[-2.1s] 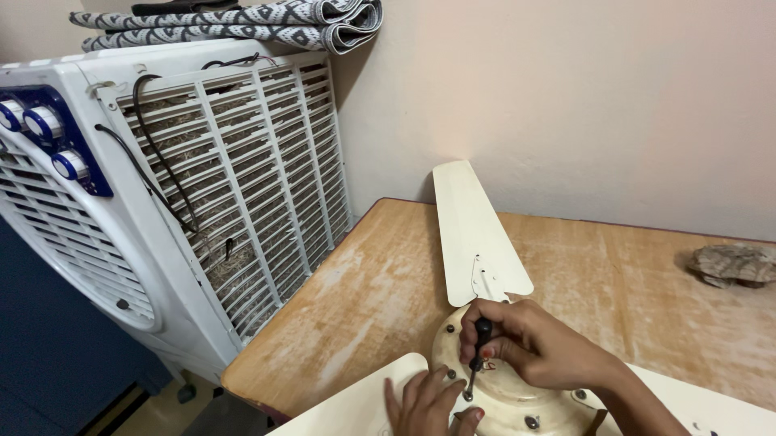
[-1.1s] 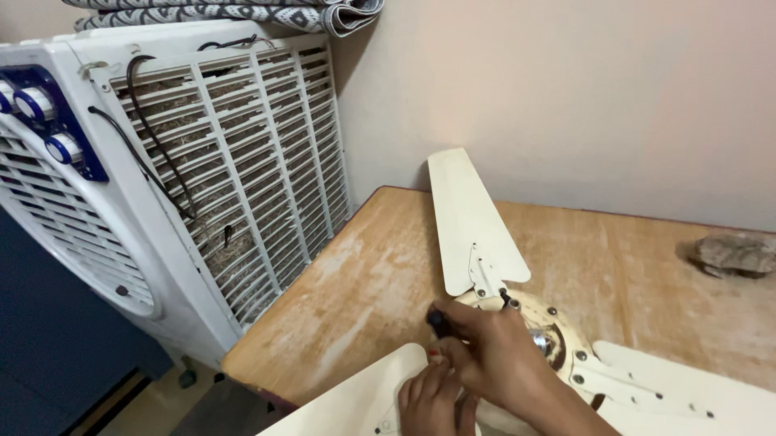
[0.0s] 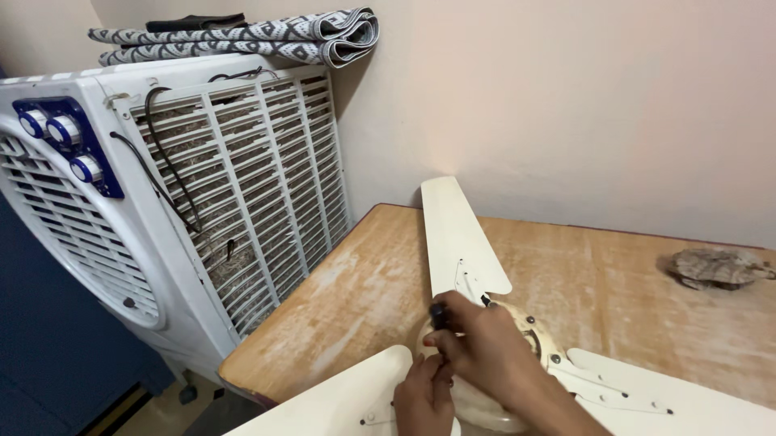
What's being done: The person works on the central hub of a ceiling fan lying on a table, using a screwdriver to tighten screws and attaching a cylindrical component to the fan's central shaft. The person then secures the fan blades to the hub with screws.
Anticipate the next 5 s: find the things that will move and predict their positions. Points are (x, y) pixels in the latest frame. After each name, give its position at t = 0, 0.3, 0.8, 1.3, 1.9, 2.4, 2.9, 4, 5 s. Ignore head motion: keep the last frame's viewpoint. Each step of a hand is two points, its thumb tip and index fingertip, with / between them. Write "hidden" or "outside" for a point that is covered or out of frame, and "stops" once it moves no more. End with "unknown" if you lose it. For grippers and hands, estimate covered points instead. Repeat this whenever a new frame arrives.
black-handled screwdriver: (443, 337) (462, 312) (492, 271) (495, 267) (478, 255) (484, 260) (481, 266) stops
left hand: (443, 371)/(446, 358) (455, 349)/(454, 334) (475, 304)/(479, 295) (470, 290)/(478, 282) (468, 284)/(475, 283) (464, 286)/(473, 288) (465, 291)/(472, 292) (469, 285)/(472, 291) (471, 292)/(475, 293)
right hand: (440, 334)/(438, 314) (469, 302)/(469, 275) (499, 263)/(510, 241) (504, 257)/(509, 238) (470, 234)/(487, 233) (486, 250)/(494, 240) (481, 254)/(485, 246) (468, 247)/(469, 240) (475, 257)/(470, 249)

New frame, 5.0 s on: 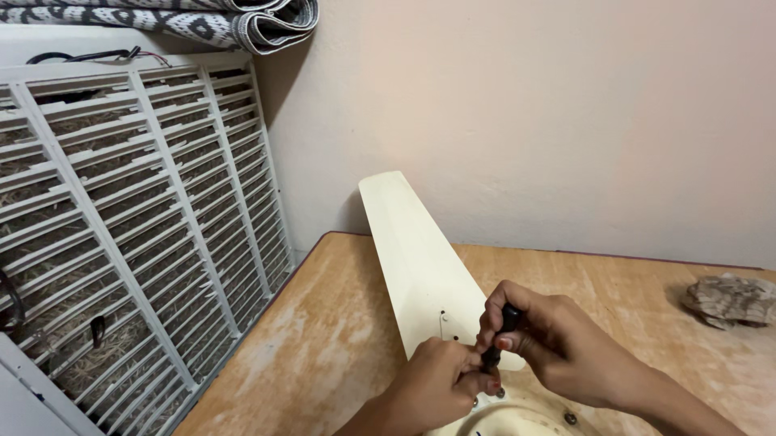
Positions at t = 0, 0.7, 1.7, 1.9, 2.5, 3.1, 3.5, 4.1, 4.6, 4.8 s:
black-handled screwdriver: (495, 349) (478, 344) (483, 344) (486, 347) (483, 336) (510, 333) (528, 328) (520, 328) (511, 332) (503, 333)
left hand: (487, 385)/(493, 385) (476, 380)/(486, 383) (482, 365)/(487, 358) (482, 370)/(489, 368) (470, 367)/(483, 364) (498, 356)/(509, 347) (513, 360)/(529, 344) (506, 356)/(521, 347) (512, 358)/(516, 349) (503, 355)/(505, 356)
right hand: (499, 340)/(492, 329) (478, 339)/(471, 328) (479, 334)/(464, 318) (496, 342)/(476, 338) (455, 325)/(486, 323) (503, 329)/(508, 316) (520, 326)/(530, 315) (511, 327)/(530, 322) (525, 323)/(517, 321) (501, 316)/(503, 302)

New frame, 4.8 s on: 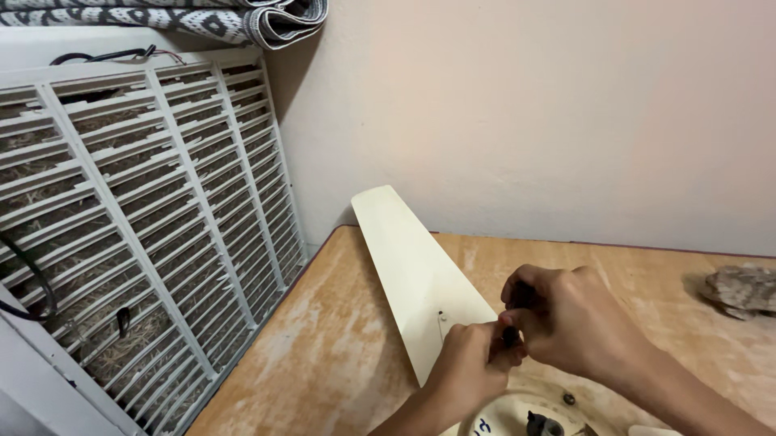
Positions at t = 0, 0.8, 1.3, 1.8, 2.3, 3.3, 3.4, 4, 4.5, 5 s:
black-handled screwdriver: (513, 329) (508, 323) (511, 327) (513, 332) (634, 366) (676, 411) (678, 411) (679, 410) (677, 400) (680, 408)
left hand: (513, 350)/(514, 352) (508, 353)/(513, 356) (506, 355)/(513, 353) (509, 359)/(516, 353) (619, 391)/(639, 392) outside outside outside outside/(652, 431) (655, 432)/outside
right hand: (511, 312)/(513, 299) (503, 306)/(479, 282) (509, 309)/(509, 298) (521, 315)/(509, 293) (639, 370)/(637, 348) (727, 427)/(705, 417) (723, 422)/(703, 413) (745, 429)/(718, 420) (720, 409)/(694, 386) (718, 431)/(697, 417)

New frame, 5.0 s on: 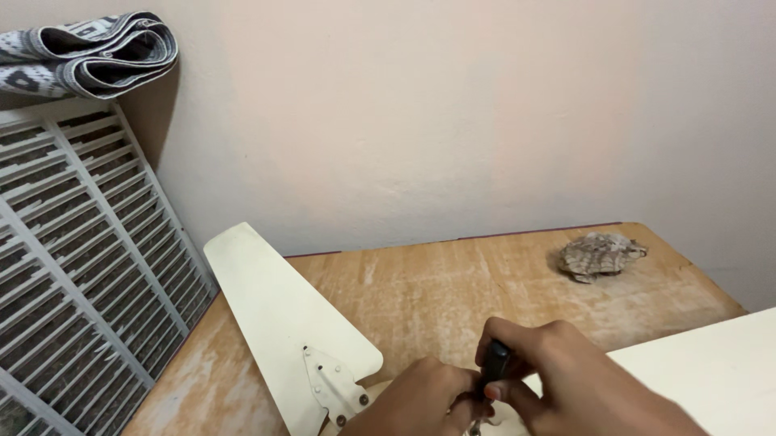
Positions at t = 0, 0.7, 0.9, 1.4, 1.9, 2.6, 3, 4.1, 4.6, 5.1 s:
black-handled screwdriver: (487, 380) (488, 390) (489, 371) (482, 373) (491, 370) (478, 379) (474, 375) stops
left hand: (471, 406)/(480, 409) (495, 428)/(482, 417) (494, 424)/(465, 417) (478, 397)/(485, 382) (480, 403)/(483, 404) (460, 394)/(477, 400) (468, 409)/(477, 412) (471, 416)/(466, 414) (465, 413)/(470, 417) (475, 424)/(458, 420)
right hand: (509, 394)/(495, 386) (506, 385)/(480, 387) (492, 355)/(480, 334) (490, 366)/(478, 336) (482, 371)/(485, 346) (485, 376)/(457, 347) (477, 369)/(464, 343) (436, 371)/(479, 367) (469, 372)/(438, 351) (487, 366)/(465, 346)

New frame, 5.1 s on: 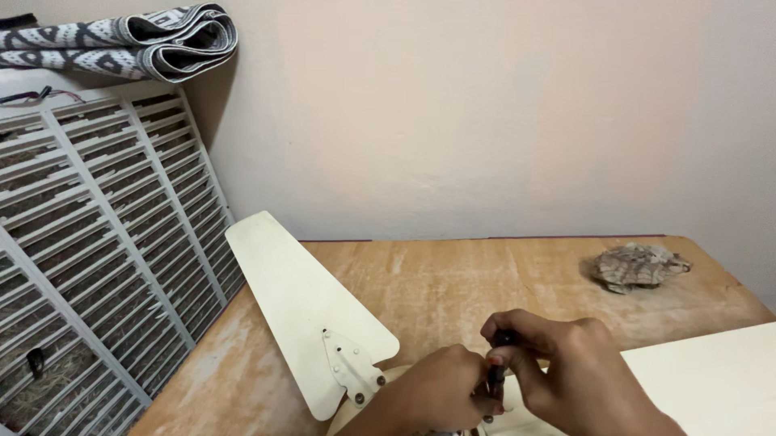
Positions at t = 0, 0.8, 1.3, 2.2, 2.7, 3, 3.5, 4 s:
black-handled screwdriver: (497, 368) (497, 349) (501, 358) (516, 380) (514, 385) (512, 385) (509, 374) (504, 378)
left hand: (497, 412)/(480, 407) (493, 394)/(496, 394) (504, 401)/(504, 404) (504, 422)/outside (503, 428)/(488, 435) (515, 434)/(498, 420) (499, 421)/(496, 424) (508, 430)/(468, 426)
right hand: (513, 356)/(492, 335) (481, 349)/(512, 330) (496, 355)/(482, 321) (515, 383)/(514, 368) (505, 376)/(479, 357) (531, 385)/(507, 380) (498, 355)/(507, 332) (495, 362)/(471, 353)

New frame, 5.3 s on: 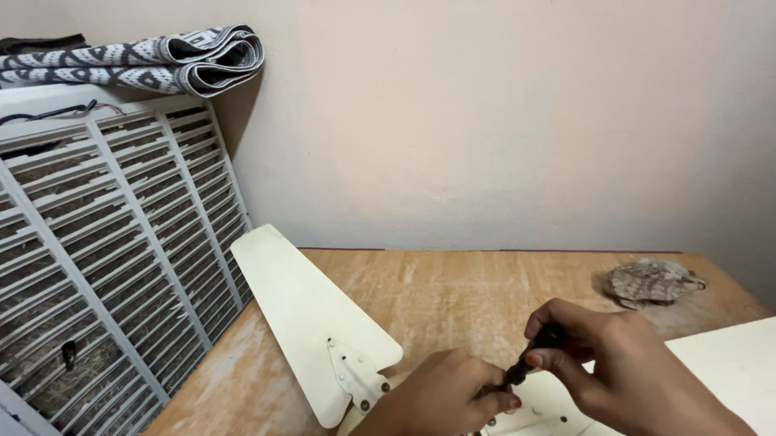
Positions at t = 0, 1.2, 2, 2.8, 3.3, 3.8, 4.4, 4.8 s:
black-handled screwdriver: (521, 367) (510, 370) (505, 368) (498, 367) (497, 364) (498, 367) (492, 372) (499, 368)
left hand: (519, 406)/(495, 415) (497, 399)/(496, 409) (506, 399)/(492, 405) (504, 400)/(482, 404) (500, 401)/(483, 404) (496, 401)/(484, 397) (488, 403)/(476, 399) (495, 402)/(493, 400)
right hand: (532, 359)/(538, 341) (533, 365)/(512, 339) (526, 363)/(489, 335) (505, 368)/(486, 349) (513, 363)/(490, 350) (507, 361)/(493, 338) (508, 370)/(491, 348) (516, 367)/(495, 339)

